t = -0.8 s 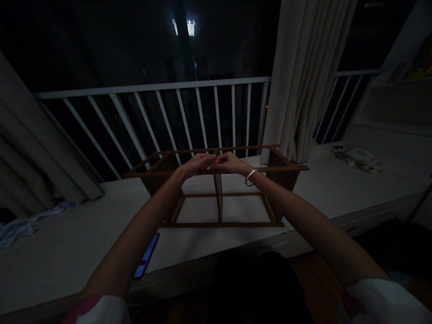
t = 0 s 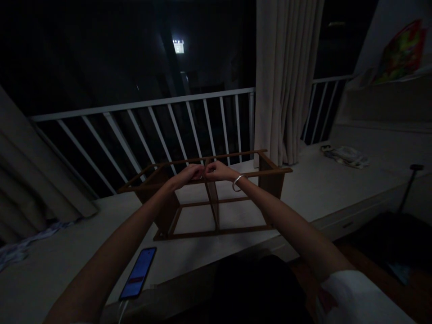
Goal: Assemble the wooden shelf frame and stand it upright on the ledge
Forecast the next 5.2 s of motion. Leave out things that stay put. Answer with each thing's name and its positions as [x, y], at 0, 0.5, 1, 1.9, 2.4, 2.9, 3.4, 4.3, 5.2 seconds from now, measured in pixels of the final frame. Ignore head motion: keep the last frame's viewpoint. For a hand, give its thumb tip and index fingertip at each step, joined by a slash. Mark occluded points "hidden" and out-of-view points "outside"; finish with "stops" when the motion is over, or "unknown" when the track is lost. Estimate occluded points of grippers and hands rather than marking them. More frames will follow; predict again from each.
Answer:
small metal hex key: [205, 168] [206, 168] [206, 168] [207, 171] [210, 168] [200, 193] [229, 232] [226, 231] [225, 227]
left hand: [203, 168]/[200, 176] [205, 169]/[203, 175] [205, 176]/[199, 176] [206, 178]/[200, 185] [204, 171]/[197, 181] [201, 168]/[198, 173] [196, 166]/[196, 170] [194, 260]/[196, 245] [191, 261]/[191, 244]
right hand: [207, 176]/[206, 177] [208, 176]/[207, 176] [207, 176]/[205, 176] [209, 174]/[209, 176] [211, 164]/[210, 168] [205, 197]/[206, 199] [232, 233]/[232, 236] [230, 233]/[230, 236] [232, 233]/[227, 227]

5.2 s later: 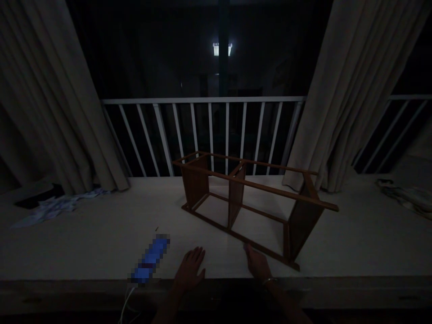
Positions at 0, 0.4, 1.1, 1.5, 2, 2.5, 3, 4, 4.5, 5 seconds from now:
right hand: [251, 255]/[247, 246] [250, 255]/[245, 248] [247, 252]/[243, 250] [247, 251]/[242, 249] [246, 251]/[241, 248] [247, 248]/[244, 245] [247, 248]/[245, 245] [246, 252]/[243, 249] stops

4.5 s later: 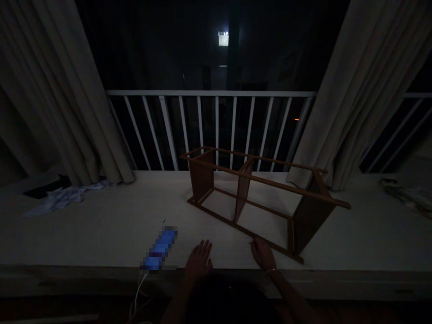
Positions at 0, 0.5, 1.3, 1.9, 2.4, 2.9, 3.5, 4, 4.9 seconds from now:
small metal hex key: hidden hidden [255, 243] [250, 236] [244, 232] [249, 235] [257, 243] [258, 247] [237, 243]
small dark screw: [164, 221] [164, 221] [164, 221] [164, 221] hidden hidden hidden hidden [231, 241]
left hand: [208, 261]/[212, 244] [208, 262]/[212, 245] [207, 249]/[209, 244] [164, 220]/[163, 220] unknown
right hand: [254, 245]/[253, 244] [255, 245]/[254, 244] [256, 244]/[256, 243] [255, 241]/[254, 241] [251, 239]/[251, 239] [254, 240]/[253, 240] [259, 245]/[256, 245] [258, 247]/[255, 247] [236, 248]/[233, 246]

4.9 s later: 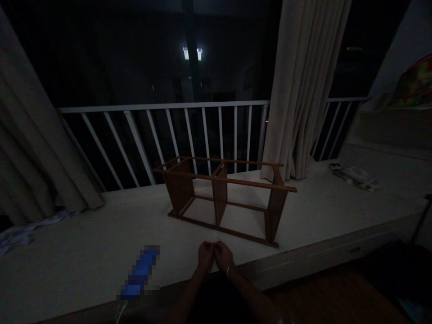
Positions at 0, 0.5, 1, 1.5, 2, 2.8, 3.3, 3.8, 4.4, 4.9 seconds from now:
wooden shelf frame: [220, 193] [220, 193] [220, 193] [220, 193] [220, 193] [220, 193] [220, 193] [217, 193] [208, 200] [206, 203]
small metal hex key: [214, 243] hidden hidden hidden hidden [176, 254] stops
small dark screw: [214, 244] hidden hidden hidden hidden hidden hidden hidden hidden [270, 216]
left hand: [215, 244]/[215, 246] [211, 258]/[215, 252] [211, 267]/[217, 255] [187, 262]/[189, 251] [176, 265]/[179, 253] [199, 252]/[204, 237] [267, 196]/[270, 180] [267, 194]/[262, 190] [235, 196]/[233, 202] [236, 211]/[231, 209]
right hand: [217, 248]/[214, 247] [222, 243]/[219, 245] [221, 245]/[218, 247] [222, 243]/[219, 246] [219, 245]/[217, 248] [278, 242]/[275, 243] [284, 228]/[281, 229] [282, 235]/[280, 236] [265, 255]/[263, 257] [276, 220]/[271, 215]

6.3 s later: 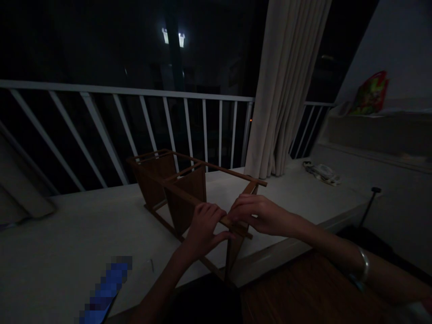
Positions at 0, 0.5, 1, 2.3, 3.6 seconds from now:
wooden shelf frame: [186, 200] [185, 201] [184, 203] [186, 215] [185, 215]
left hand: [232, 233]/[226, 220] [231, 236]/[224, 220] [230, 238]/[225, 222] [234, 248]/[226, 228] [235, 249]/[224, 232]
right hand: [239, 219]/[229, 222] [235, 227]/[233, 229] [240, 233]/[230, 235] [240, 244]/[234, 240] [235, 245]/[239, 233]

